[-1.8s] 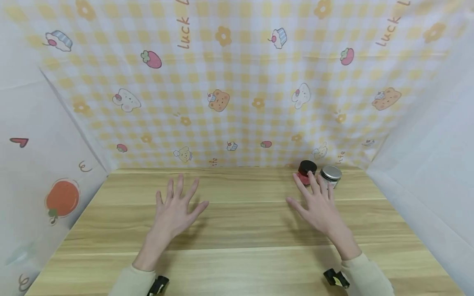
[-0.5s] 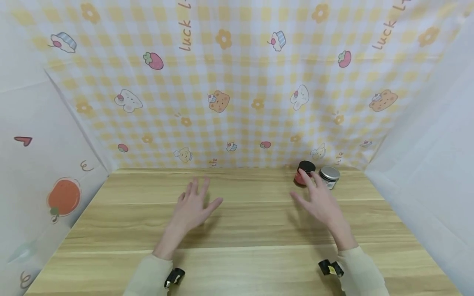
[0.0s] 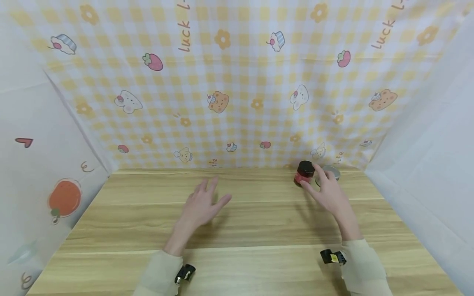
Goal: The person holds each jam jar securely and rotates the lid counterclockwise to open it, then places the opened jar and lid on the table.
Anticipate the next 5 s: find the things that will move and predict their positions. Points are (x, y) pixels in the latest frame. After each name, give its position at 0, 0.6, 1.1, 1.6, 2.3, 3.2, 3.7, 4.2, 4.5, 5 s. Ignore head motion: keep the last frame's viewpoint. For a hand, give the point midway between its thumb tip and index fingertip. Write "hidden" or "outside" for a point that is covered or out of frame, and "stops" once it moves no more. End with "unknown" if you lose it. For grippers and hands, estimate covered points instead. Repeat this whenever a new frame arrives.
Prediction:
glass jam jar with red label: (304, 175) (304, 175) (304, 175) (304, 175) (303, 175) (299, 179) (295, 182) (291, 184) stops
black jar lid with white lining: (306, 167) (306, 167) (306, 167) (306, 167) (306, 166) (302, 169) (298, 171) (294, 173) (292, 174) (291, 176)
left hand: (221, 186) (231, 185) (240, 186) (249, 183) (260, 181) (278, 186) (285, 185) (292, 185) stops
right hand: (306, 173) (310, 168) (307, 166) (304, 165) (303, 163) (298, 172) (295, 174) (291, 177) (289, 178) (288, 180)

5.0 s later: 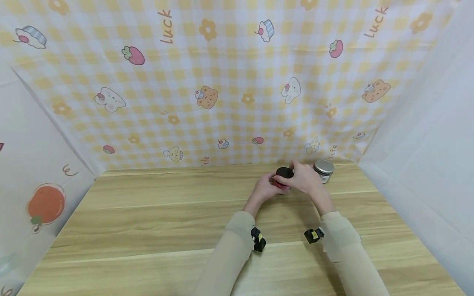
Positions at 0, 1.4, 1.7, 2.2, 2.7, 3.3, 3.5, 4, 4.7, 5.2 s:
glass jam jar with red label: (281, 182) (278, 181) (278, 181) (270, 182) (259, 183) (246, 186) (243, 187) (233, 189) (233, 194) (232, 197)
black jar lid with white lining: (284, 173) (282, 171) (282, 170) (273, 171) (263, 173) (250, 176) (246, 177) (237, 179) (237, 184) (237, 186)
left hand: (285, 183) (281, 183) (281, 184) (273, 184) (263, 187) (250, 190) (247, 192) (237, 194) (236, 203) (236, 206)
right hand: (281, 176) (278, 173) (278, 172) (269, 173) (257, 176) (244, 181) (240, 181) (230, 184) (230, 188) (231, 188)

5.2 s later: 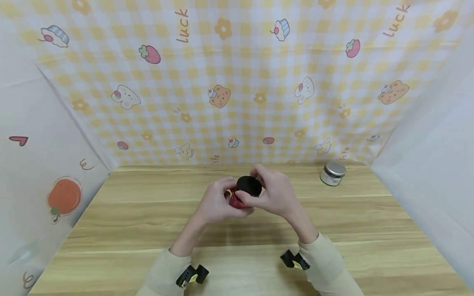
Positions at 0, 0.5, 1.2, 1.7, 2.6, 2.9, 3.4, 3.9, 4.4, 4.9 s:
glass jam jar with red label: (243, 197) (244, 201) (250, 203) (249, 204) (254, 227) (251, 225) (248, 210) (246, 200) (247, 206) (246, 214)
black jar lid with white lining: (249, 186) (250, 191) (255, 191) (255, 192) (260, 208) (257, 207) (254, 194) (253, 187) (254, 192) (254, 199)
left hand: (247, 205) (248, 209) (253, 212) (254, 212) (257, 235) (254, 232) (254, 216) (251, 206) (253, 211) (252, 222)
right hand: (243, 187) (243, 193) (246, 192) (247, 193) (248, 211) (244, 209) (248, 195) (246, 189) (246, 193) (246, 199)

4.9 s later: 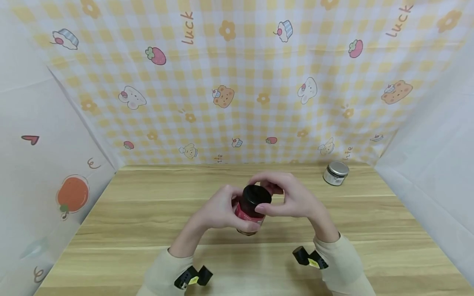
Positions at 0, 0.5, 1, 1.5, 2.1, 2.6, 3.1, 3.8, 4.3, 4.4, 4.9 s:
glass jam jar with red label: (250, 212) (249, 205) (249, 200) (249, 201) (248, 202) (246, 199) (242, 192) (234, 185) (228, 182) (227, 182) (222, 179)
black jar lid with white lining: (257, 197) (256, 190) (258, 188) (259, 189) (259, 190) (262, 185) (264, 177) (264, 173) (255, 177) (253, 177) (250, 174)
left hand: (255, 220) (255, 211) (252, 207) (251, 205) (251, 209) (251, 209) (247, 201) (239, 193) (232, 190) (231, 189) (226, 184)
right hand: (250, 197) (251, 189) (252, 190) (252, 193) (251, 194) (255, 188) (260, 179) (259, 175) (250, 176) (249, 176) (246, 176)

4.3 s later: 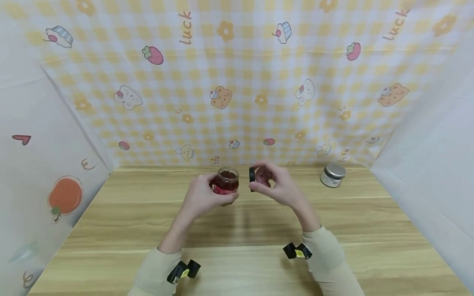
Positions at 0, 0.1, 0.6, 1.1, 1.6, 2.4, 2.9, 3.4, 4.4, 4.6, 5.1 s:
glass jam jar with red label: (226, 184) (224, 184) (219, 181) (213, 179) (205, 178) (195, 178) (189, 178) (184, 177) (177, 175) (177, 175) (174, 173)
black jar lid with white lining: (253, 178) (251, 178) (248, 176) (242, 176) (234, 174) (227, 175) (220, 176) (215, 179) (201, 180) (200, 179) (194, 179)
left hand: (230, 192) (228, 191) (223, 186) (216, 184) (207, 182) (197, 181) (190, 181) (185, 180) (178, 177) stops
right hand: (248, 178) (246, 178) (244, 177) (238, 177) (231, 176) (222, 176) (217, 178) (211, 180) (197, 181) (196, 181) (190, 182)

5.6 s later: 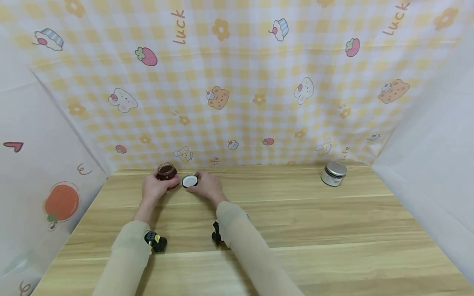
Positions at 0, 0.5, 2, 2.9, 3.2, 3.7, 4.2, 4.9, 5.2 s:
left hand: (168, 177) (166, 176) (160, 172) (172, 173) (178, 174) (188, 177) (205, 180) (225, 179) (231, 178)
right hand: (187, 183) (187, 184) (187, 180) (211, 172) (214, 173) (223, 173) (238, 171) (260, 170) (271, 169)

